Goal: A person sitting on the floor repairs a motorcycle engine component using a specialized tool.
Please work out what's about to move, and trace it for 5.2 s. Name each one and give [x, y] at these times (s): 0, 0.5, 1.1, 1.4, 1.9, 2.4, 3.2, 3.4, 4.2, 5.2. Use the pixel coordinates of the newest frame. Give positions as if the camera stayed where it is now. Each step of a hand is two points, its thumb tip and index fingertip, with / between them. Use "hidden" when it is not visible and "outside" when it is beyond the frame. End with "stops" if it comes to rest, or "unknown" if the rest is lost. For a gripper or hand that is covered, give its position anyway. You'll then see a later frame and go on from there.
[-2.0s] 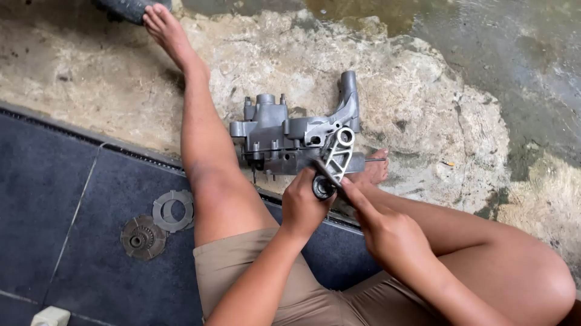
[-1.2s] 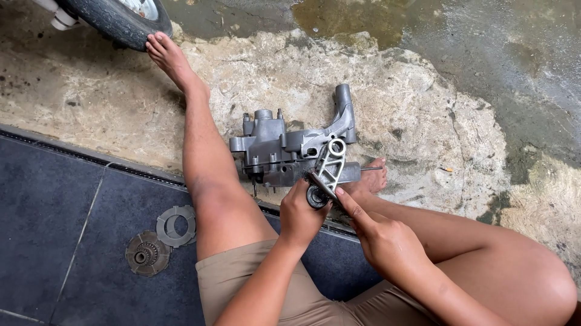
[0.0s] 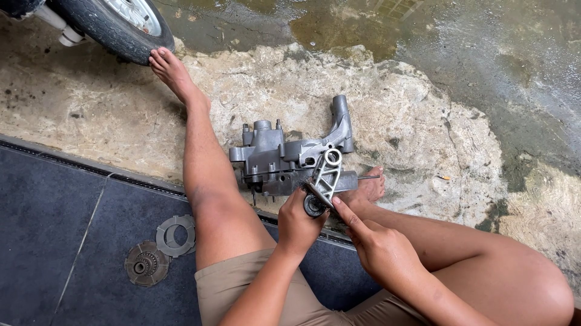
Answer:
wire brush with red handle: [334, 207] [334, 208] [334, 210] [327, 203] [336, 215] [335, 215] [327, 214] [320, 204] [328, 204] [336, 218]
left hand: [323, 209]/[316, 194] [324, 209]/[316, 192] [323, 209]/[316, 192] [321, 210]/[312, 192] [327, 206]/[315, 187] stops
right hand: [352, 234]/[338, 198] [352, 234]/[338, 198] [350, 236]/[336, 200] [347, 230]/[333, 194] [342, 232]/[325, 196] [341, 229]/[322, 194] [359, 241]/[332, 207] [348, 232]/[324, 196] [344, 229]/[332, 193] [357, 246]/[339, 207]

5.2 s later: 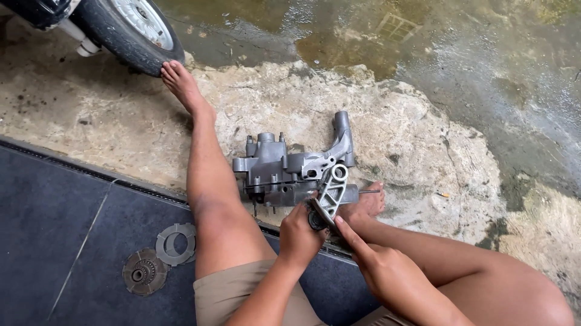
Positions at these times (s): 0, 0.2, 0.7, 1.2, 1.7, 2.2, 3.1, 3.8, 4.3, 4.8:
wire brush with red handle: [338, 229] [328, 219] [326, 223] [339, 228] [334, 229] [330, 215] [336, 207] [331, 217] [331, 227] [350, 239]
left hand: [324, 221]/[316, 195] [319, 218]/[317, 194] [321, 219]/[315, 197] [329, 225]/[319, 208] [328, 223]/[319, 197] [326, 220]/[319, 196] [330, 220]/[318, 199] [328, 220]/[320, 211] [333, 222]/[323, 200] [336, 223]/[321, 200]
right hand: [358, 258]/[341, 218] [346, 247]/[332, 208] [345, 251]/[330, 211] [358, 260]/[343, 219] [354, 260]/[337, 220] [351, 244]/[335, 206] [356, 236]/[343, 197] [366, 241]/[333, 210] [359, 240]/[325, 219] [373, 270]/[354, 229]

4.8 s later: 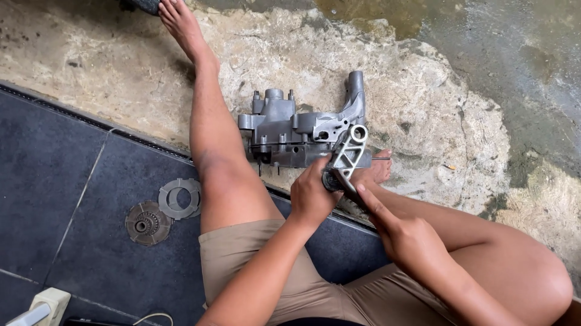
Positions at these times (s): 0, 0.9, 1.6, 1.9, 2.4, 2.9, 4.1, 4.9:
silver metal link arm with pivot: [346, 157] [347, 158] [341, 162] [339, 173] [338, 194] [343, 216] [354, 224] [345, 216]
wire brush with red handle: [358, 197] [340, 180] [359, 175] [352, 167] [365, 197] [382, 232] [386, 246] [371, 218]
left hand: [342, 181]/[329, 158] [341, 181]/[329, 158] [338, 183]/[327, 158] [338, 193]/[328, 166] [348, 204]/[333, 189] [351, 233]/[337, 205] [362, 239]/[354, 215] [358, 231]/[345, 215]
right hand: [377, 225]/[363, 186] [364, 210]/[346, 169] [386, 208]/[370, 167] [373, 197]/[361, 155] [386, 230]/[369, 182] [390, 260]/[377, 214] [389, 267]/[381, 224] [375, 235]/[364, 194]

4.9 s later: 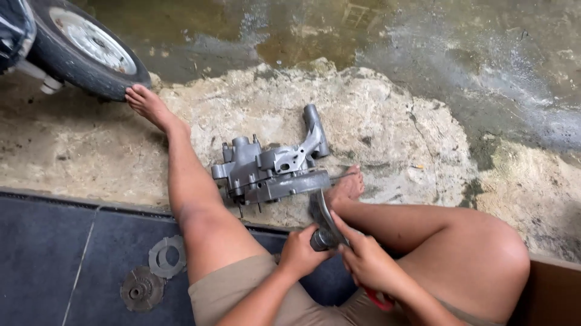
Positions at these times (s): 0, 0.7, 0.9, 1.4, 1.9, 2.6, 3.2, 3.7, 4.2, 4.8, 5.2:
wire brush with red handle: [340, 235] [343, 241] [344, 245] [345, 252] [347, 249] [341, 240] [343, 242] [336, 240] [330, 227] [327, 239] [327, 238]
left hand: [336, 251]/[322, 238] [328, 246]/[321, 231] [331, 247]/[321, 233] [335, 251]/[321, 246] [336, 251]/[326, 239] [341, 259]/[326, 245] [338, 253]/[324, 236] [332, 246]/[317, 231] [332, 250]/[322, 233] [326, 252]/[317, 239] [331, 261]/[322, 245]
right hand: [346, 250]/[330, 215] [352, 260]/[336, 225] [349, 255]/[339, 223] [353, 267]/[340, 231] [352, 263]/[342, 226] [349, 254]/[335, 221] [351, 260]/[336, 223] [354, 263]/[334, 228] [345, 254]/[334, 216] [341, 254]/[328, 219] [341, 259]/[328, 226]

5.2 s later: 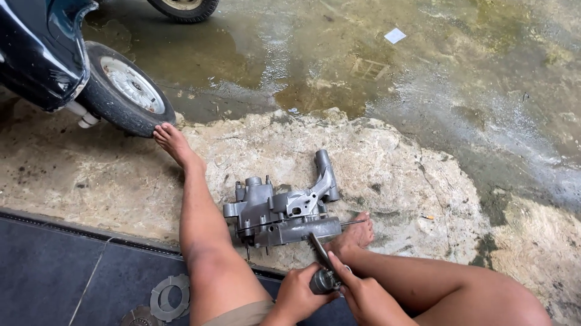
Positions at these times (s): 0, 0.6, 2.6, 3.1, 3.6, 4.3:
silver metal link arm with pivot: [326, 280] [327, 274] [323, 264] [324, 270] stops
left hand: [337, 294]/[328, 275] [336, 289]/[326, 275] [331, 280]/[324, 260] [334, 285]/[324, 270] [330, 288]/[327, 268] [330, 284]/[322, 266]

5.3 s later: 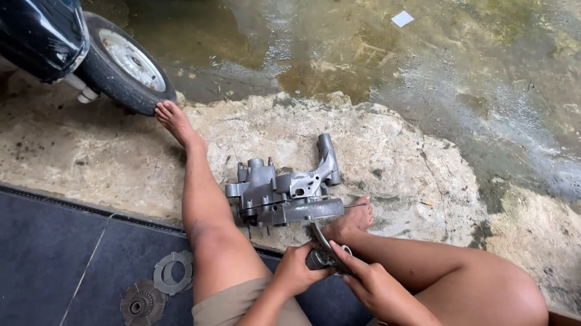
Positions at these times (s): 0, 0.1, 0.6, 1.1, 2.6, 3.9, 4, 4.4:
silver metal link arm with pivot: [321, 258] [322, 262] [321, 261] [318, 259] [331, 262] [335, 259] [336, 255] [329, 255]
left hand: [331, 272]/[324, 252] [331, 276]/[325, 257] [329, 276]/[324, 256] [328, 273]/[322, 253] [340, 280]/[335, 264] [333, 273]/[330, 256] [334, 273]/[333, 253] [326, 264]/[321, 252]
right hand: [350, 283]/[333, 246] [348, 279]/[332, 242] [342, 270]/[323, 233] [349, 279]/[329, 244] [360, 274]/[337, 240] [354, 284]/[330, 252] [356, 280]/[332, 249] [354, 276]/[331, 244]

